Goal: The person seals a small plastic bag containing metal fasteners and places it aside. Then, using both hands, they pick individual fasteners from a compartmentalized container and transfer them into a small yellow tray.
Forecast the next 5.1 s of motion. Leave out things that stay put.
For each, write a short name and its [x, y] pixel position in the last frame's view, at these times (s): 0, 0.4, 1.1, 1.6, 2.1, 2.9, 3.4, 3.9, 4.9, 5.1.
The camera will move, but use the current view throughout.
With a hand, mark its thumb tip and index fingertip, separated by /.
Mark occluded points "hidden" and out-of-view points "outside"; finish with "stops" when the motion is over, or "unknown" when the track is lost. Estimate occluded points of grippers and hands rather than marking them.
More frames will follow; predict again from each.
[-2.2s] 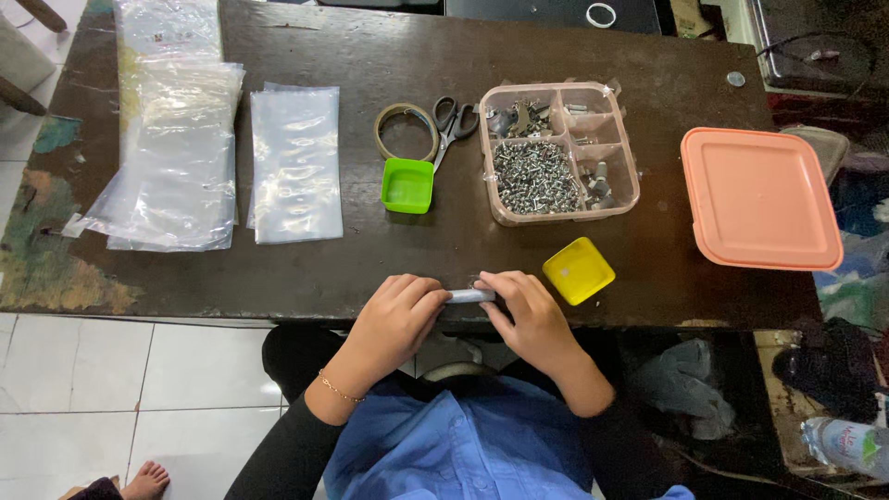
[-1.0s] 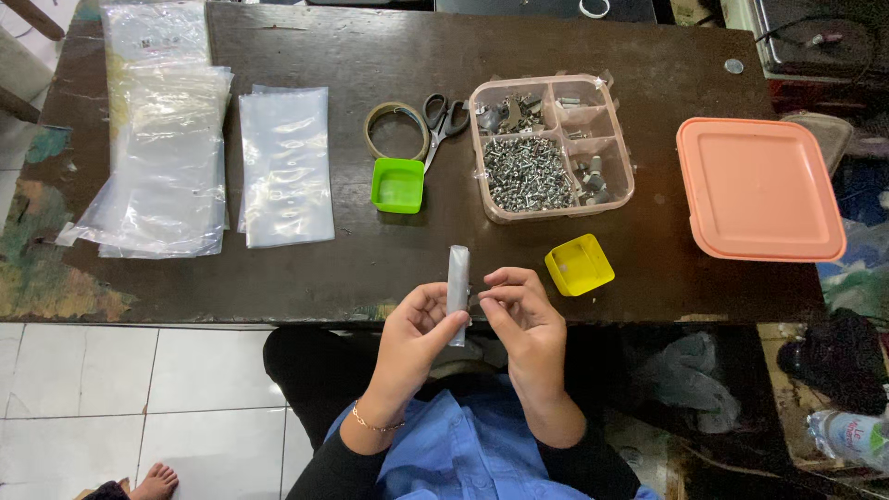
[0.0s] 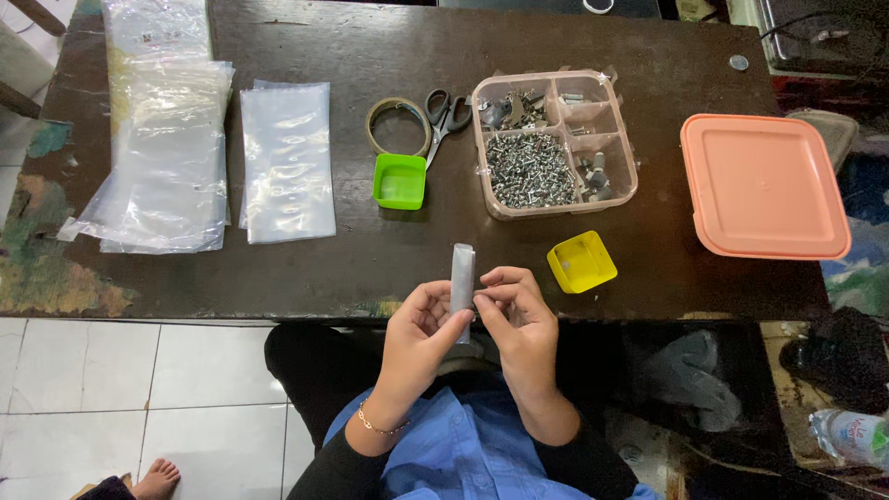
small rolled plastic bag: [463, 292] [464, 293] [467, 293] [472, 301] [476, 311] [443, 282] [269, 260] [338, 225] [358, 240] [358, 240]
left hand: [470, 314]/[461, 290] [472, 313]/[463, 290] [475, 321]/[465, 294] [475, 333]/[458, 301] [464, 329]/[483, 309] [437, 307]/[426, 278] [266, 284]/[253, 265] [322, 247]/[315, 228] [290, 233]/[297, 221] [293, 229]/[298, 219]
right hand: [476, 296]/[478, 295] [471, 295]/[476, 294] [491, 304]/[479, 300] [483, 304]/[478, 301] [482, 313]/[469, 294] [480, 303]/[470, 297] [498, 304]/[486, 294] [491, 302]/[478, 293] [459, 317]/[450, 306] [460, 316]/[451, 307]

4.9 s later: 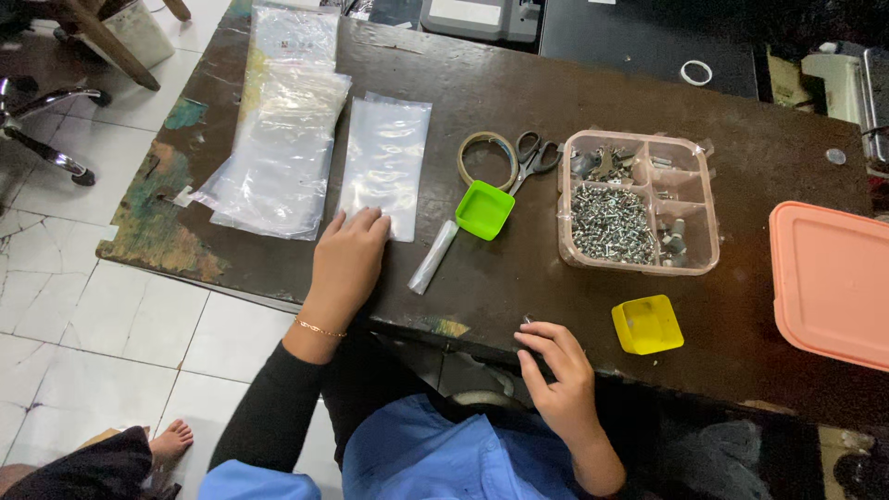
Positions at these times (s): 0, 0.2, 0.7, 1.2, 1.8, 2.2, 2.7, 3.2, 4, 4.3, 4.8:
small rolled plastic bag: [433, 257] [433, 257] [433, 257] [438, 247] [346, 220] [346, 224] [345, 226] [339, 223] [331, 225] [332, 227] [339, 229]
smaller stack of flat clear plastic bags: [385, 168] [384, 166] [388, 133] [387, 122] stops
small yellow tray: [647, 324] [647, 324] [647, 324] [647, 324] [647, 324] [647, 324] [647, 324] [647, 324] [647, 324] [647, 324] [617, 321]
left hand: [374, 238]/[383, 228] [377, 235]/[383, 227] [382, 197]/[385, 195] [444, 263]/[432, 239] [347, 236]/[344, 218] [348, 241]/[338, 219] [350, 244]/[335, 231] [333, 240]/[330, 228] [332, 255]/[320, 235] [337, 255]/[317, 237] [470, 283]/[467, 257]
right hand: [522, 352]/[515, 339] [523, 351]/[516, 340] [523, 347]/[516, 336] [523, 347]/[517, 336] [522, 350]/[514, 342] [522, 355]/[513, 345] [520, 358]/[513, 348] [521, 358]/[512, 348] [521, 358]/[512, 348] [556, 359]/[550, 349] [594, 347]/[600, 344]

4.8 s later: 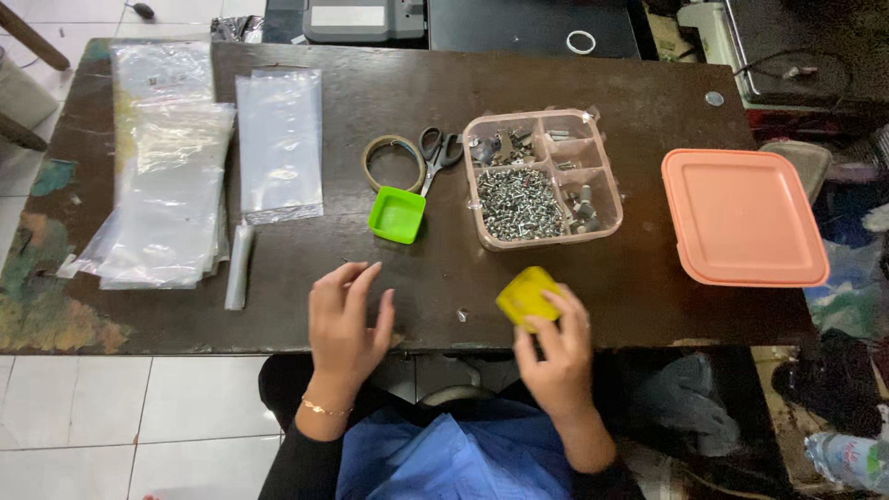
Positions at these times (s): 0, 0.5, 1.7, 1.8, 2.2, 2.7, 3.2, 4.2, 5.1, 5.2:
small yellow tray: [531, 299] [445, 290] stops
clear pink compartment container of fasteners: [542, 178] [542, 178] [558, 242] stops
left hand: [387, 293]/[376, 268] [400, 292]/[387, 261] [429, 314]/[421, 280] [425, 314]/[418, 279] [419, 312]/[416, 282] [496, 282]/[497, 268] [503, 273]/[502, 270] [526, 291]/[525, 277] stops
right hand: [523, 326]/[527, 323] [518, 272]/[519, 251] [533, 278]/[528, 282] [521, 274]/[520, 279] [519, 282]/[525, 277] [528, 273]/[530, 269] [537, 266]/[532, 259] [547, 251]/[540, 246] [557, 246]/[550, 240] [557, 247]/[550, 240]

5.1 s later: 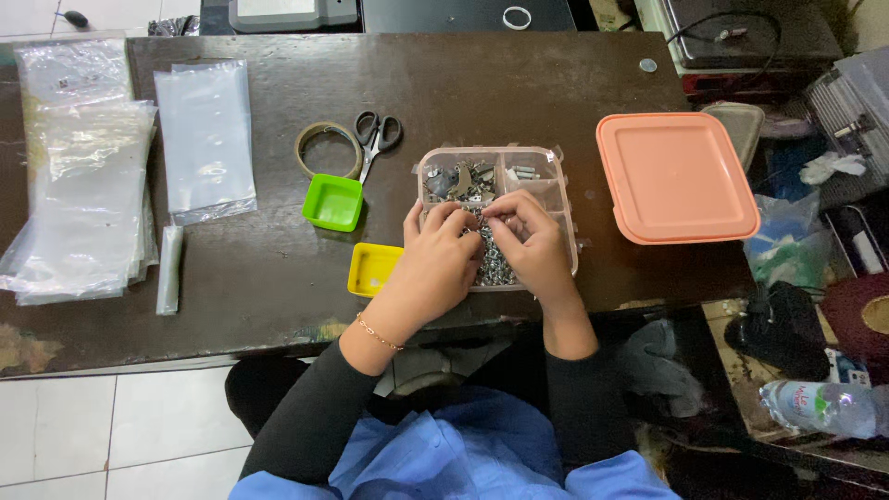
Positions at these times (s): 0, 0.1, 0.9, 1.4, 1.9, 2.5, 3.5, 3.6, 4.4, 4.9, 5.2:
small metal fastener: [482, 214] [481, 214] [483, 214] [486, 218] [465, 222] hidden [374, 279] [374, 279] hidden hidden hidden
left hand: [471, 266]/[471, 258] [474, 266]/[472, 258] [471, 263]/[468, 250] [483, 226]/[479, 212] [464, 228]/[464, 214] [375, 268]/[382, 256] [473, 272]/[473, 267] [477, 270]/[481, 263] [465, 263]/[465, 261] [460, 257]/[459, 254] [458, 254]/[457, 251]
right hand: [493, 220]/[484, 214] [493, 221]/[484, 214] [493, 219]/[488, 215] [490, 225]/[495, 218] [462, 238]/[463, 228] [448, 262]/[445, 264] [509, 261]/[506, 260] [508, 265]/[507, 262] [492, 254]/[496, 253] [492, 250]/[489, 248] [490, 247]/[487, 246]

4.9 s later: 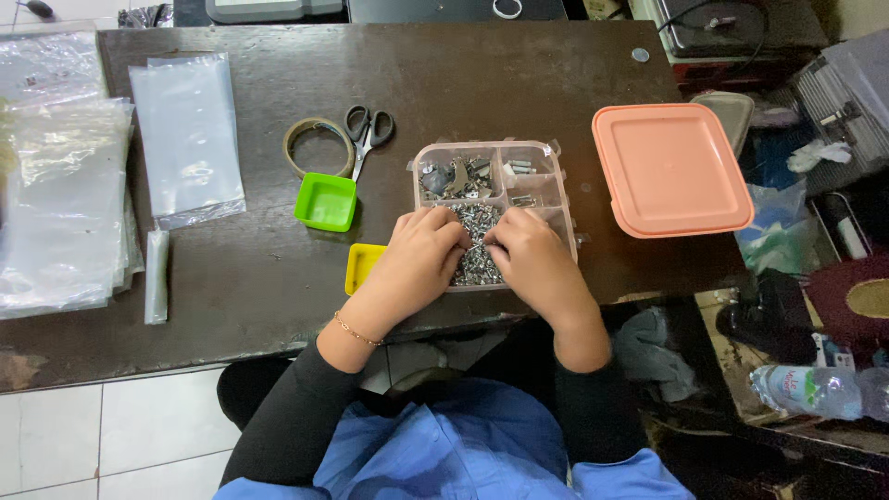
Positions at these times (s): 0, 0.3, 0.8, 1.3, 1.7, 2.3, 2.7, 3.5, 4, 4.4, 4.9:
left hand: [459, 256]/[458, 253] [457, 253]/[456, 251] [382, 218]/[393, 216] [384, 230]/[388, 223] [442, 243]/[442, 234] [453, 245]/[453, 237] [463, 243]/[461, 236] [339, 215]/[337, 206] [489, 233]/[493, 217] [485, 230]/[494, 216] [490, 223]/[488, 219]
right hand: [491, 248]/[488, 246] [489, 245]/[486, 245] [401, 269]/[403, 274] [415, 259]/[392, 260] [499, 238]/[487, 238] [500, 235]/[500, 232] [491, 232]/[487, 231] [374, 287]/[362, 288] [527, 212]/[518, 208] [537, 213]/[527, 207] [531, 214]/[520, 210]

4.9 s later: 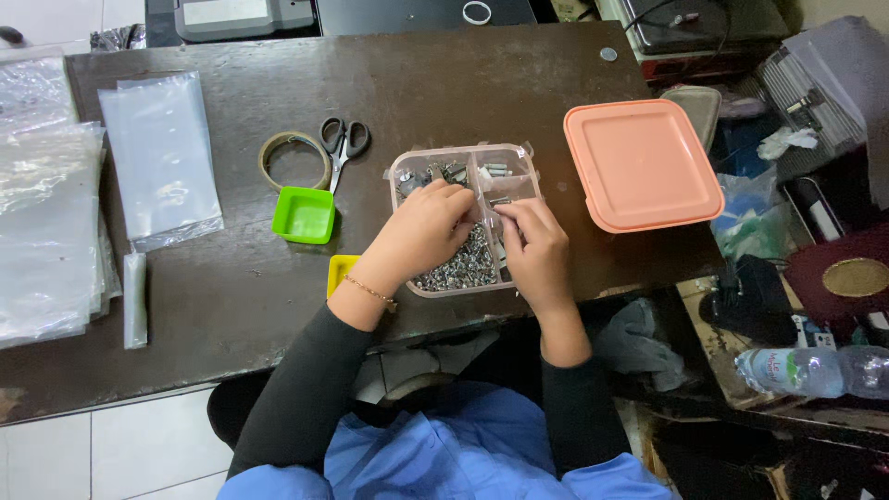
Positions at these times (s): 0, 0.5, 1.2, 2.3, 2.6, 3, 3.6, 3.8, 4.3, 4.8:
left hand: [467, 227]/[464, 222] [471, 230]/[475, 225] [371, 278]/[362, 272] [420, 232]/[424, 221] [423, 233]/[430, 229] [427, 236]/[429, 232] [432, 229]/[433, 224] [434, 235]/[431, 235] [432, 237]/[429, 233] [426, 239]/[424, 232]

